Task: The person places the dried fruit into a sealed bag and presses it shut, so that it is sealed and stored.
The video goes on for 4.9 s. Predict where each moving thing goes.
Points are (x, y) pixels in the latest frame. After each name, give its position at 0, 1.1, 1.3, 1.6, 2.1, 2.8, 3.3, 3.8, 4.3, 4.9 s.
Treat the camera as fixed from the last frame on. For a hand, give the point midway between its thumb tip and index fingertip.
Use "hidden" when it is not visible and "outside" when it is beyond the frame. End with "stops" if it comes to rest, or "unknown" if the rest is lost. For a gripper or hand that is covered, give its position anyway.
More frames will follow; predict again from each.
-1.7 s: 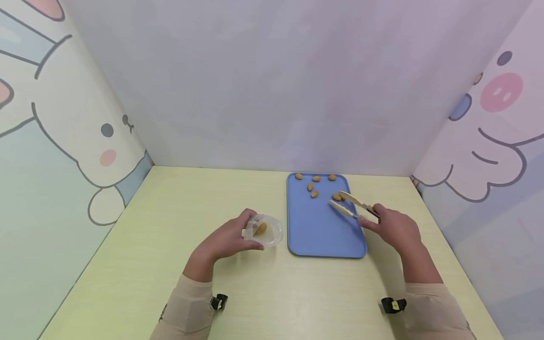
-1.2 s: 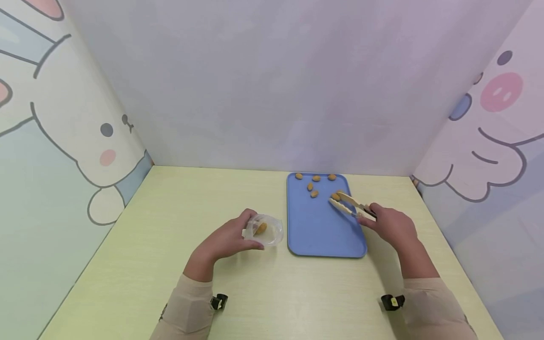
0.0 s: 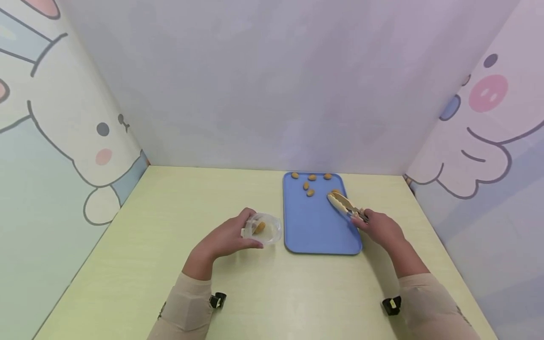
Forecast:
cream-tipped metal tongs: (348, 207) (340, 202) (336, 204) (331, 205) (318, 214) (301, 229) (296, 230) (294, 231) (293, 233) (311, 224)
brown almond: (332, 195) (320, 190) (314, 190) (307, 191) (291, 202) (269, 223) (266, 226) stops
right hand: (362, 224) (357, 221) (355, 225) (352, 227) (343, 235) (325, 243) (319, 243) (315, 243) (312, 242) (330, 238)

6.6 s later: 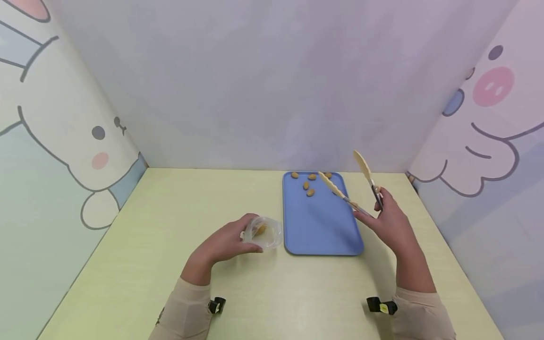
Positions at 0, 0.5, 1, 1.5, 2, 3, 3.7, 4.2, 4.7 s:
cream-tipped metal tongs: (355, 189) (353, 197) (350, 203) (350, 205) (350, 207) (349, 208) (349, 204) (344, 201) (335, 202)
brown almond: (337, 192) (337, 192) (337, 192) (337, 192) (336, 193) (334, 195) (330, 190) (321, 185) (311, 186)
right hand: (368, 207) (365, 213) (362, 221) (363, 223) (362, 225) (363, 228) (364, 224) (360, 221) (354, 223)

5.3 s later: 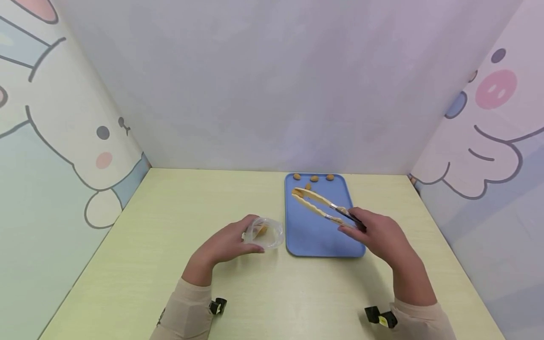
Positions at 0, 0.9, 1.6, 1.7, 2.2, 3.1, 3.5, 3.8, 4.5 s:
cream-tipped metal tongs: (326, 209) (303, 231) (299, 237) (299, 237) (300, 240) (335, 201) (336, 207) (335, 209) (330, 210)
brown almond: (298, 193) (271, 221) (263, 231) (265, 231) (266, 230) (266, 231) (265, 232) hidden hidden
right hand: (350, 231) (327, 249) (322, 254) (323, 254) (325, 256) (353, 226) (351, 225) (350, 224) (344, 226)

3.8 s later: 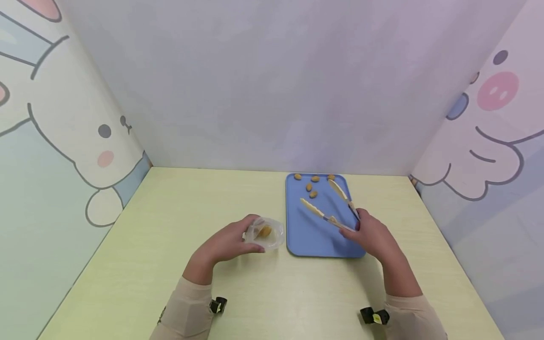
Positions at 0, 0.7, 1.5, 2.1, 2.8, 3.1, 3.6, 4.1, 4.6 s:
brown almond: (313, 195) (313, 195) (317, 194) (320, 197) (320, 197) (321, 197) (320, 196) (308, 192) (299, 190)

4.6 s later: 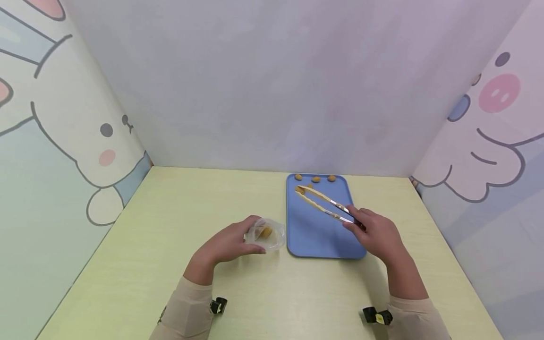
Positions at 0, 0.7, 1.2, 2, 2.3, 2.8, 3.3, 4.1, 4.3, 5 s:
cream-tipped metal tongs: (327, 206) (318, 213) (307, 228) (300, 240) (299, 241) (304, 239) (319, 230) (339, 205) (343, 204) (341, 193)
brown almond: (300, 190) (286, 200) (272, 218) (266, 234) (266, 234) hidden hidden hidden hidden hidden
right hand: (349, 220) (342, 226) (331, 237) (322, 247) (320, 247) (326, 244) (340, 240) (356, 223) (360, 223) (359, 210)

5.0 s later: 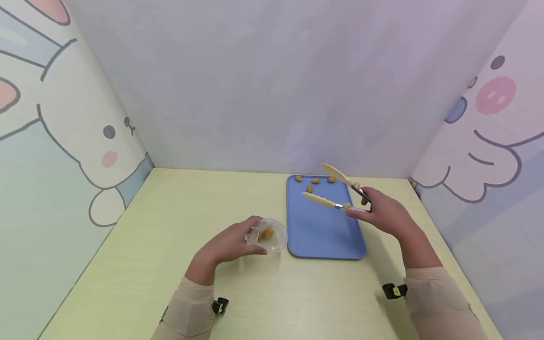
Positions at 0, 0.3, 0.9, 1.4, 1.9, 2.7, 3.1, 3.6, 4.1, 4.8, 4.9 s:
cream-tipped metal tongs: (341, 194) (337, 195) (333, 194) (332, 193) (332, 193) (332, 194) (333, 193) (337, 194) (336, 199) (334, 206) (333, 208)
right hand: (358, 210) (354, 209) (349, 206) (348, 203) (348, 203) (345, 202) (349, 204) (354, 208) (355, 213) (355, 223) (354, 224)

